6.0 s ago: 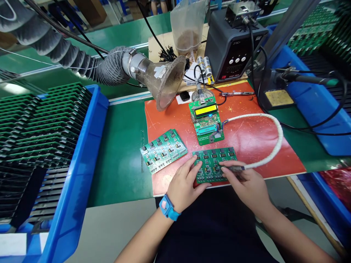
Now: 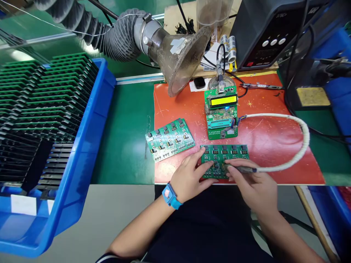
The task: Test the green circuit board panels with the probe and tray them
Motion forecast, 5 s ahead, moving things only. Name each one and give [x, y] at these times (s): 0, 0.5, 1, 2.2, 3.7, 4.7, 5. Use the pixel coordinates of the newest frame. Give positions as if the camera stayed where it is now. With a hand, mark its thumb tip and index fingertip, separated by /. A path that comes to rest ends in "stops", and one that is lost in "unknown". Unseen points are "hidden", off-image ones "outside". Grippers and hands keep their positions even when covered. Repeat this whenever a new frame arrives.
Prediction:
test probe with white-wrapped cable: [245, 169] [241, 169] [238, 167] [239, 167] [239, 167] [229, 168] [227, 168]
left hand: [216, 180]/[212, 162] [215, 180]/[212, 162] [214, 179]/[212, 162] [214, 182]/[210, 155] stops
right hand: [231, 167]/[230, 165] [227, 167]/[226, 165] [227, 164]/[224, 165] [226, 165]/[223, 164] [226, 165]/[224, 165] [217, 166]/[215, 164] [216, 164]/[215, 165]

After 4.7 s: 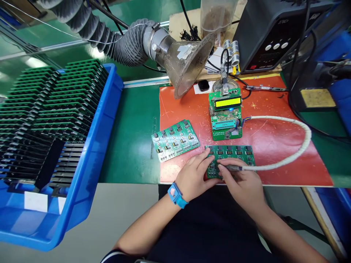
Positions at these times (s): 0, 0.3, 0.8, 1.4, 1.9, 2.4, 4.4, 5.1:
test probe with white-wrapped cable: [234, 168] [232, 167] [233, 167] [233, 167] [233, 167] [233, 167] [278, 168] [274, 168]
green circuit board panel: [230, 162] [230, 162] [230, 162] [230, 162] [230, 162] [230, 162] hidden [174, 140]
right hand: [222, 166]/[220, 164] [221, 164]/[220, 165] [223, 165]/[221, 165] [223, 165]/[221, 164] [222, 164]/[221, 164] [222, 164]/[221, 165] [262, 165]/[259, 164] [257, 165]/[257, 164]

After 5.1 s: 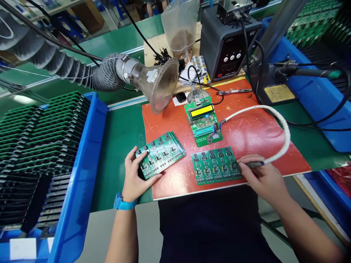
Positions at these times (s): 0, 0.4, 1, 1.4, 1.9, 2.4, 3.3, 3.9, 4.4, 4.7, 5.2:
test probe with white-wrapped cable: [254, 164] [254, 165] [256, 165] [256, 165] [255, 165] [254, 165] [255, 164] [245, 166] stops
left hand: [161, 173]/[147, 152] [160, 173]/[146, 152] [188, 181]/[192, 174] [197, 176]/[200, 169] [197, 177]/[197, 171] [197, 176]/[199, 171] [197, 176]/[198, 171] [197, 176]/[197, 171] [197, 176]/[197, 171] [197, 176]/[197, 171] [203, 176]/[204, 167]
right hand: [240, 164]/[240, 163] [240, 165]/[240, 163] [242, 165]/[240, 164] [242, 165]/[241, 164] [241, 165]/[240, 164] [241, 165]/[240, 164] [242, 165]/[240, 161] [232, 167]/[231, 164] stops

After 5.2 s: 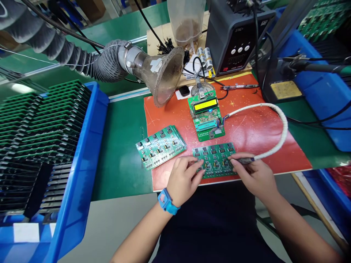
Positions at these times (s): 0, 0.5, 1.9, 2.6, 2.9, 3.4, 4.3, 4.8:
test probe with white-wrapped cable: [245, 160] [246, 160] [245, 160] [237, 163] stops
left hand: [204, 170]/[206, 160] [216, 167]/[216, 162] [205, 175]/[204, 162] [202, 177]/[200, 165] [202, 178]/[200, 165] [202, 177]/[200, 165] [202, 176]/[196, 158] [203, 178]/[198, 162]
right hand: [233, 161]/[231, 159] [233, 160]/[231, 159] [232, 160]/[231, 159] [224, 163]/[223, 161] stops

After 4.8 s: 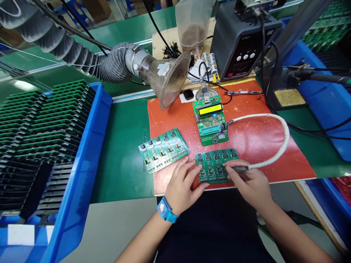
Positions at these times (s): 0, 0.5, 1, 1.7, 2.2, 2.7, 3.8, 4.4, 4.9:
test probe with white-wrapped cable: [239, 168] [239, 168] [239, 168] [240, 168] [230, 170] stops
left hand: [206, 183]/[201, 167] [204, 182]/[201, 169] [206, 182]/[202, 171] [206, 182]/[202, 171] [205, 182]/[202, 171] [205, 182]/[202, 171] [203, 181]/[202, 170] [191, 177]/[201, 168] [198, 177]/[202, 169]
right hand: [228, 167]/[226, 168] [228, 167]/[226, 168] [228, 167]/[226, 169] [227, 168]/[225, 166] [219, 170]/[216, 168] stops

